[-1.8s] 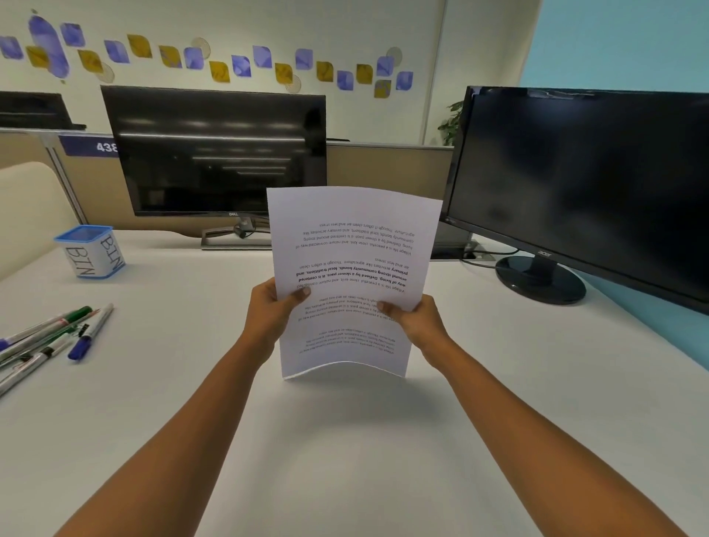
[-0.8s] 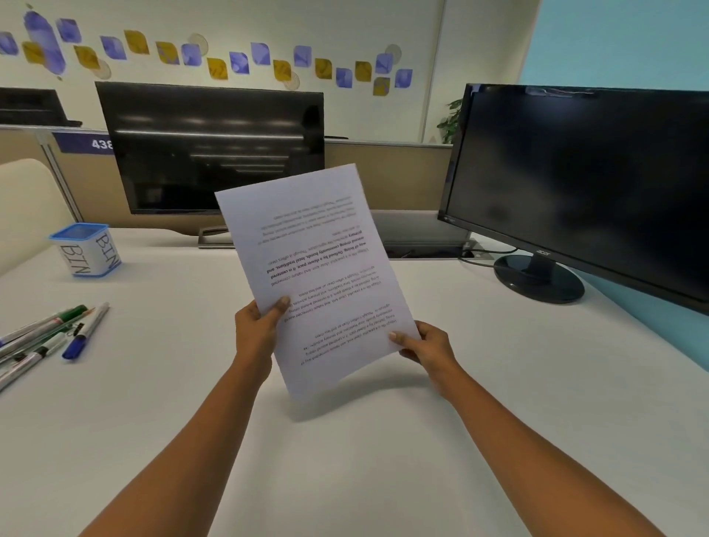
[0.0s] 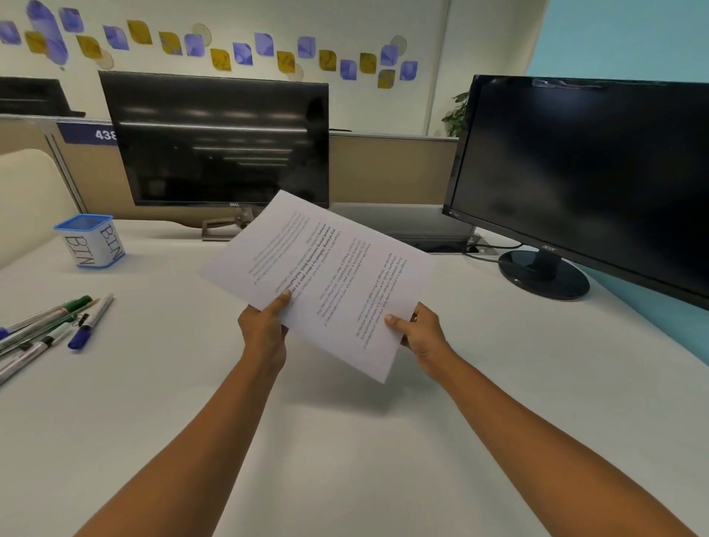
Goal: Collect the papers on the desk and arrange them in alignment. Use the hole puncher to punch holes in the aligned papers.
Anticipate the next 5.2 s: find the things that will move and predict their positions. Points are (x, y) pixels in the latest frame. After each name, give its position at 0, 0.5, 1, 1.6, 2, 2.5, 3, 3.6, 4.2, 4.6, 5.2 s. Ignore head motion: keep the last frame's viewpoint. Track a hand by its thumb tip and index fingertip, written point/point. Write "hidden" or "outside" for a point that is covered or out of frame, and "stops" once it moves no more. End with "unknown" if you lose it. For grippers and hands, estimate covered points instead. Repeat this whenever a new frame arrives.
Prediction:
stack of printed white papers: (323, 282) (355, 294) (352, 301) (349, 301) (353, 301) (352, 299) (341, 291) (348, 302) (384, 313) (407, 316) (405, 328)
left hand: (291, 294)/(276, 282) (284, 306)/(284, 298) (282, 294)/(281, 286) (279, 293)/(281, 285) (284, 300)/(284, 291) (286, 301)/(286, 293) (290, 303)/(288, 293) (281, 313)/(271, 302) (307, 343)/(305, 320) (303, 313)/(304, 305) (316, 296)/(327, 274)
right hand: (384, 315)/(387, 300) (427, 298)/(425, 284) (419, 300)/(421, 287) (419, 298)/(420, 288) (417, 305)/(420, 295) (423, 322)/(437, 318) (390, 324)/(397, 332) (394, 323)/(392, 307) (436, 319)/(432, 312) (453, 332)/(452, 324) (455, 334)/(460, 318)

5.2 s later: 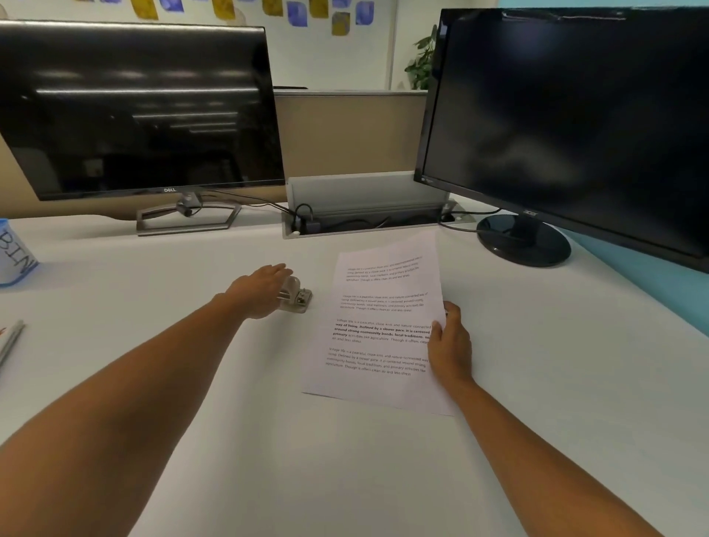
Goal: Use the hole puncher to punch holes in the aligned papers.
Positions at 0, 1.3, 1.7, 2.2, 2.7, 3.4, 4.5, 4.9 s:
stack of printed white papers: (383, 321) (382, 320) (383, 303) (365, 296) (360, 299) (357, 302) (350, 313) (346, 330)
grey metal hole puncher: (290, 296) (270, 313) (265, 311) (257, 311) (260, 310) (269, 307) (264, 313) (266, 327)
left hand: (279, 295)/(290, 267) (279, 302)/(265, 300) (267, 297)/(252, 299) (255, 295)/(248, 296) (261, 296)/(239, 288) (276, 298)/(255, 268) (269, 301)/(250, 278) (275, 312)/(252, 293)
right hand: (438, 323)/(443, 304) (437, 320)/(442, 304) (437, 313)/(439, 300) (426, 294)/(429, 282) (424, 291)/(427, 276) (418, 288)/(419, 274) (408, 296)/(408, 282) (403, 314)/(401, 300)

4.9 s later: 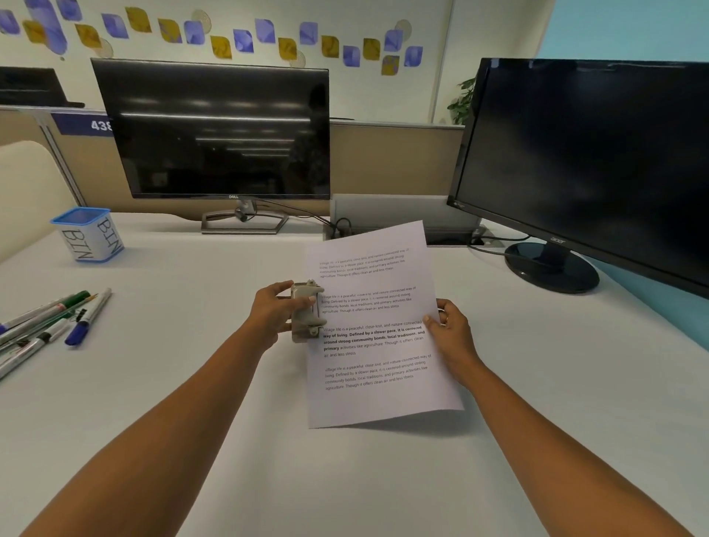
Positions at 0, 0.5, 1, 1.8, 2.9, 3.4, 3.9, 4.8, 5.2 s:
stack of printed white papers: (374, 323) (370, 333) (366, 345) stops
grey metal hole puncher: (306, 311) (308, 319) (307, 323) (306, 324) (305, 330) stops
left hand: (315, 300)/(296, 284) (321, 309)/(300, 298) (315, 315)/(307, 314) (317, 313)/(303, 316) (317, 290)/(298, 289) (312, 294)/(299, 287) (306, 295)/(296, 282) stops
right hand: (426, 316)/(425, 304) (417, 324)/(417, 314) (389, 323)/(393, 305) (361, 333)/(378, 312) stops

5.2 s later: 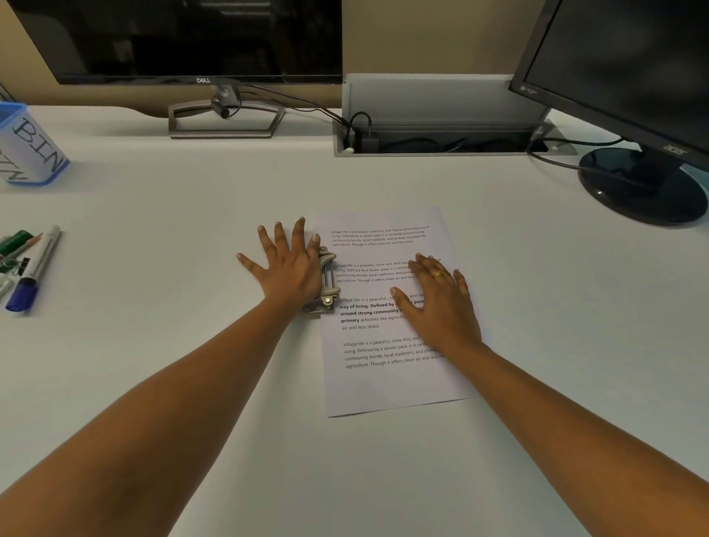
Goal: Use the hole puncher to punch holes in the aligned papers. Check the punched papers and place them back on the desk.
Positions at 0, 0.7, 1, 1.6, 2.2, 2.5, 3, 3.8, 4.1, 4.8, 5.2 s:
stack of printed white papers: (391, 304) (391, 304) (391, 304) (391, 304) (391, 304) (391, 304) (391, 304) (391, 304) (391, 302) (404, 243) (442, 188)
grey metal hole puncher: (319, 282) (319, 282) (320, 282) (322, 285) (316, 287) (276, 295) (236, 300) (238, 311) stops
left hand: (310, 238)/(297, 216) (314, 236)/(297, 207) (317, 235)/(298, 205) (326, 232)/(306, 197) (321, 240)/(302, 205) (280, 247)/(267, 213) (257, 244)/(236, 233) (328, 253)/(315, 260) (344, 280)/(345, 274) (339, 242)/(344, 223) (360, 191)/(366, 173)
right hand: (395, 286)/(410, 257) (394, 287)/(411, 257) (394, 287)/(411, 257) (395, 286)/(411, 257) (395, 287)/(412, 257) (396, 287)/(412, 257) (395, 287)/(411, 256) (395, 286)/(411, 255) (395, 286)/(411, 256) (464, 243)/(472, 231) (511, 203)/(520, 198)

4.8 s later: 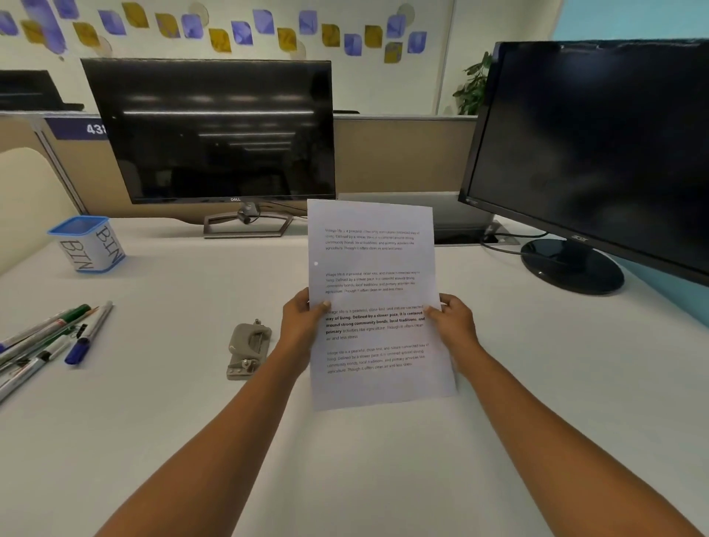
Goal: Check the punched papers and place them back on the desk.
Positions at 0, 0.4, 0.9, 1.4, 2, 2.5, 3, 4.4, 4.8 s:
stack of printed white papers: (377, 302) (392, 258) (393, 270) (376, 268) (350, 267) (399, 274) (391, 282) (378, 280) (393, 294)
left hand: (328, 302)/(332, 289) (340, 263)/(344, 251) (339, 283)/(345, 273) (330, 293)/(333, 285) (335, 297)/(325, 286) (319, 297)/(311, 286) (320, 282)/(315, 267) (333, 307)/(330, 295) (338, 311)/(331, 298)
right hand: (425, 305)/(433, 297) (446, 270)/(452, 267) (439, 293)/(442, 283) (445, 329)/(453, 326) (418, 317)/(422, 301) (480, 299)/(478, 284) (483, 277)/(483, 267) (432, 316)/(426, 335) (433, 320)/(429, 307)

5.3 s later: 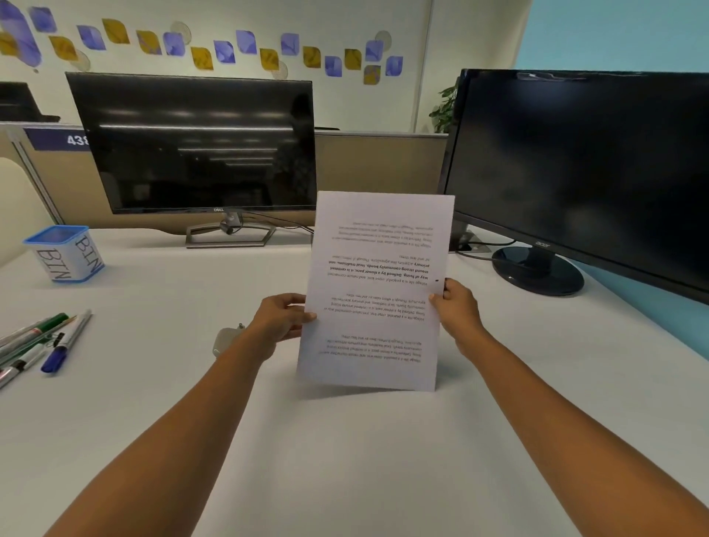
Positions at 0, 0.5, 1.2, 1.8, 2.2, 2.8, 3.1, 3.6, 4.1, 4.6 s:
stack of printed white papers: (374, 290) (370, 267) (370, 270) (339, 286) (353, 301) (371, 283) (371, 292) (370, 290) (357, 292) (344, 301)
left hand: (315, 315)/(312, 304) (322, 284)/(321, 269) (326, 293)/(325, 283) (318, 310)/(310, 300) (302, 306)/(298, 299) (299, 294)/(298, 283) (299, 278)/(299, 270) (299, 286)/(300, 279) (299, 299)/(300, 292) (300, 315)/(294, 307)
right hand: (435, 292)/(428, 283) (426, 274)/(429, 271) (414, 319)/(417, 306) (401, 328)/(409, 328) (404, 332)/(404, 316) (446, 282)/(445, 271) (444, 283)/(445, 272) (438, 292)/(440, 281) (431, 325)/(446, 317) (359, 330)/(359, 348)

